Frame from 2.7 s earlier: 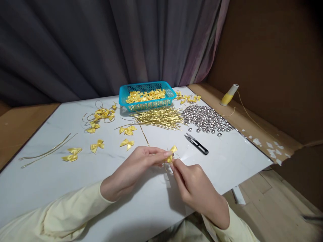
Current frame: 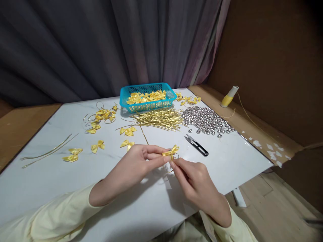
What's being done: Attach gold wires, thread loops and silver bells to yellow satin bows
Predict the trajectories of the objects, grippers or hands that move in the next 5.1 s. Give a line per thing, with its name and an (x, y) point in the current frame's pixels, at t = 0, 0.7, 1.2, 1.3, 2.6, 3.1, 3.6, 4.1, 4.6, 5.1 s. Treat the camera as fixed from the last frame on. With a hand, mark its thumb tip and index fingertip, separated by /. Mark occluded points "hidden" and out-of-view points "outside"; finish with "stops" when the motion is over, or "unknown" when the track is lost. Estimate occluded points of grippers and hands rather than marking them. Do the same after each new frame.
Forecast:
left hand: (169, 161)/(171, 157) (172, 157)/(176, 156) (174, 158)/(177, 159) (175, 158)/(176, 159) (170, 157)/(173, 164) (173, 157)/(173, 160) (172, 160)/(174, 164) stops
right hand: (174, 166)/(172, 176) (175, 167)/(175, 177) (175, 167)/(175, 178) (175, 167)/(175, 178) (175, 156)/(178, 166) (183, 151)/(189, 165) (179, 151)/(188, 167) (180, 153)/(188, 171) stops

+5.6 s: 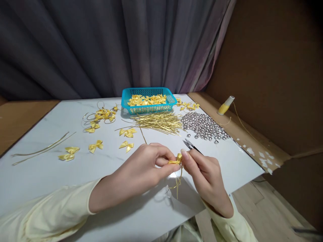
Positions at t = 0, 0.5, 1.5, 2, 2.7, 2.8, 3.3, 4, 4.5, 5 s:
yellow satin bow with gold loop and bell: (177, 160) (175, 163) (177, 168) (177, 172) (178, 179) (179, 180) (179, 178) (181, 183) (181, 186) (180, 187)
needle with yellow thread: hidden hidden (185, 162) (199, 149) (208, 144) (208, 142) (208, 141) (204, 140) (202, 133) (207, 131)
left hand: (179, 163)/(174, 171) (177, 168)/(174, 171) (179, 175)/(171, 177) (179, 179)/(173, 179) (183, 190)/(175, 187) (184, 190)/(175, 187) (182, 189)/(178, 185) (187, 194)/(180, 190) (189, 189)/(183, 193) (186, 188)/(180, 189)
right hand: (184, 158)/(193, 175) (181, 162)/(187, 176) (188, 160)/(192, 175) (213, 136)/(214, 154) (231, 122)/(225, 138) (229, 120)/(224, 136) (226, 120)/(222, 135) (222, 119)/(217, 135) (217, 116)/(213, 133) (221, 110)/(217, 124)

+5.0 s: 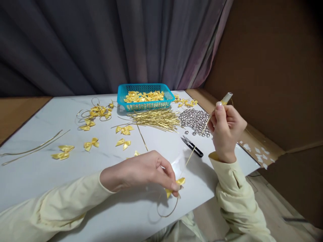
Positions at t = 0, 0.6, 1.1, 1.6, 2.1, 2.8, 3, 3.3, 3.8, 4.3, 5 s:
yellow satin bow with gold loop and bell: (176, 186) (172, 177) (168, 174) (171, 173) (170, 176) (167, 172) (168, 171) (171, 170) (170, 171) (169, 167) (168, 164)
needle with yellow thread: (204, 128) (181, 138) (182, 137) (179, 137) (179, 138) (177, 137) (177, 136) (174, 137) (174, 138) (182, 143) (210, 151)
left hand: (182, 186)/(176, 188) (180, 177)/(175, 183) (175, 176)/(171, 179) (177, 172)/(173, 178) (178, 176)/(175, 179) (173, 170)/(166, 172) (173, 169)/(168, 173) (172, 170)/(174, 176) (171, 169)/(173, 175) (169, 164)/(168, 173) (166, 165)/(166, 171)
right hand: (218, 107)/(214, 121) (181, 100)/(187, 106) (183, 101)/(188, 108) (176, 105)/(181, 112) (173, 107)/(179, 114) (170, 110)/(177, 116) (170, 111)/(176, 117) (169, 113)/(172, 119) (168, 115)/(169, 121) (194, 100)/(195, 107) (268, 102)/(266, 124)

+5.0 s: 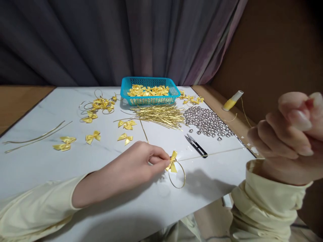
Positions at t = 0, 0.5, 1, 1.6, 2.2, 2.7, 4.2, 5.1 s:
yellow satin bow with gold loop and bell: (172, 162) (173, 166) (175, 173) (174, 180) (174, 180) (173, 177) (173, 175) (176, 172)
needle with yellow thread: (222, 152) (218, 147) hidden hidden hidden hidden (185, 167) hidden
left hand: (170, 163)/(169, 170) (168, 168)/(172, 172) (170, 171)/(175, 177) (171, 173)/(181, 182) (172, 175)/(178, 182) (171, 173)/(177, 176) (171, 173)/(181, 186) (181, 158)/(185, 183)
right hand: (308, 99)/(299, 126) (271, 101)/(272, 113) (236, 113)/(230, 126) (185, 181)/(173, 178) (186, 177)/(180, 175) (193, 172)/(188, 159) (194, 168)/(191, 175) (184, 172)/(179, 179)

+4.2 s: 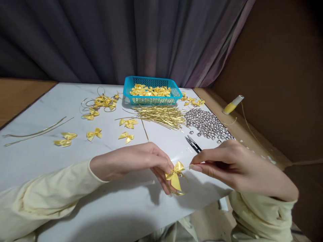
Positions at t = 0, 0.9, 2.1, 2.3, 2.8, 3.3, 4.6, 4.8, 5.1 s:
yellow satin bow with gold loop and bell: (175, 175) (178, 172) (178, 173) (178, 172) (178, 190) (178, 194) (169, 153) stops
left hand: (173, 172)/(183, 186) (183, 158)/(187, 184) (176, 164)/(186, 183) (180, 158)/(186, 180) (186, 165)/(184, 205) (180, 189)/(182, 211) (175, 149)/(164, 164) stops
right hand: (196, 168)/(193, 175) (187, 172)/(181, 179) (194, 183)/(185, 191) (191, 187)/(182, 196) (189, 188)/(184, 197) (184, 189)/(180, 196) (176, 170)/(182, 187) (177, 172)/(183, 189) (177, 175)/(182, 192)

